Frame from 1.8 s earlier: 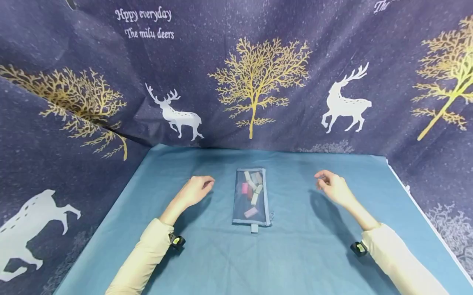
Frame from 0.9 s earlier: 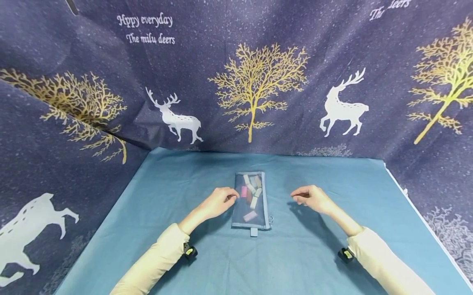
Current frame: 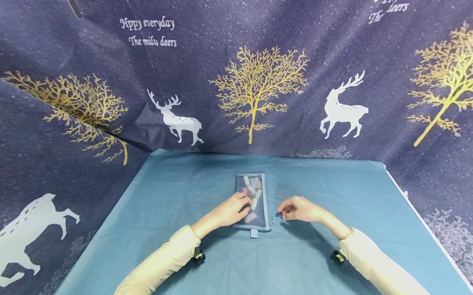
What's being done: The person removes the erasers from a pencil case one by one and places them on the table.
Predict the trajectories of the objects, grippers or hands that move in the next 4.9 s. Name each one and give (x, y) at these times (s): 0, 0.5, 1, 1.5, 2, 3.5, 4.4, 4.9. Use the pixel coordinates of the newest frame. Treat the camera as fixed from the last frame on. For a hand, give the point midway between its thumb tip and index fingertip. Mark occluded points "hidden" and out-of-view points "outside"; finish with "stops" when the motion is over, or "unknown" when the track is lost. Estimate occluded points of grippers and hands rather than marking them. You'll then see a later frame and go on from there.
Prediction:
left hand: (250, 207) (258, 213) (266, 222) (264, 230) stops
right hand: (281, 216) (276, 224) (274, 224) (276, 223) (275, 221) (272, 213) (272, 200) (269, 192)

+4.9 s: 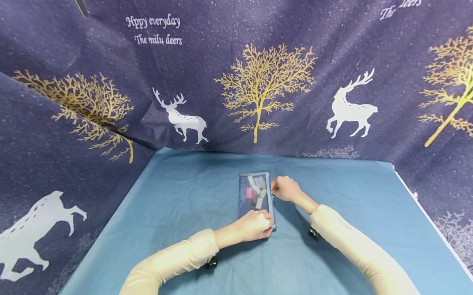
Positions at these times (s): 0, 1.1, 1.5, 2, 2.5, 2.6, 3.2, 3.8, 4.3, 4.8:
left hand: (270, 228) (270, 229) (269, 229) (269, 230) (269, 231) (269, 231) (270, 230) (274, 229) (275, 222) (271, 210)
right hand: (274, 192) (274, 187) (273, 182) (272, 176) (275, 172) (275, 172) (277, 175) (276, 180) (275, 180) (277, 189)

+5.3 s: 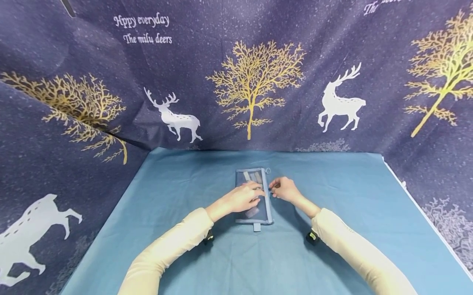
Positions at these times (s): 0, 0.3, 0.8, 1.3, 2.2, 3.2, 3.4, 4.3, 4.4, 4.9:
left hand: (262, 198) (260, 193) (265, 191) (265, 190) (258, 184) (260, 186) (260, 187) stops
right hand: (271, 190) (268, 192) (268, 192) (264, 196) (263, 197) (259, 197) (258, 197) (261, 200) stops

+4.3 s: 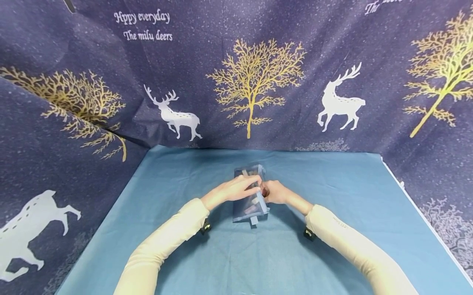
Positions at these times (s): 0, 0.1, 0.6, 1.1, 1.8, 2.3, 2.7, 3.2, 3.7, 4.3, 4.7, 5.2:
cream white eraser: (256, 200) (256, 200) (256, 200) (258, 197) (265, 195) (267, 193) (269, 192) (274, 190) (280, 190) (284, 189) (287, 187) (289, 187)
right hand: (260, 199) (259, 199) (262, 200) (261, 199) (266, 198) (268, 196) (271, 195) (276, 192) (282, 191) (286, 191) (289, 189) (291, 189)

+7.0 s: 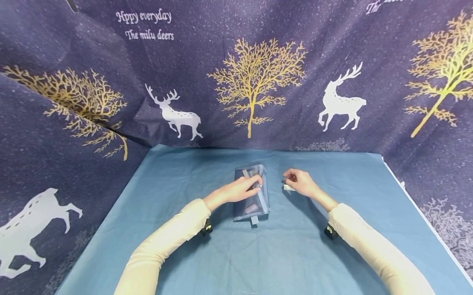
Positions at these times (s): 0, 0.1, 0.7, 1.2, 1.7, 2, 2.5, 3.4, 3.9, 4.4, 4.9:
right hand: (284, 178) (283, 179) (276, 183) (272, 184) (268, 185) (266, 187) (264, 189) (263, 191) (262, 190) (264, 192) (265, 193)

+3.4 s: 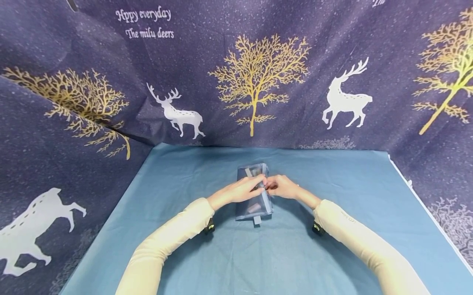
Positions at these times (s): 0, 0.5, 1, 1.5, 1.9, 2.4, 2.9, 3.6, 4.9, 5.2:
pale green eraser: hidden hidden hidden (266, 189) (267, 191) (266, 190) (267, 189) (268, 189) (275, 185) (276, 182)
right hand: (265, 191) (264, 190) (267, 191) (267, 192) (267, 193) (266, 193) (267, 193) (269, 191) (276, 188) (276, 185)

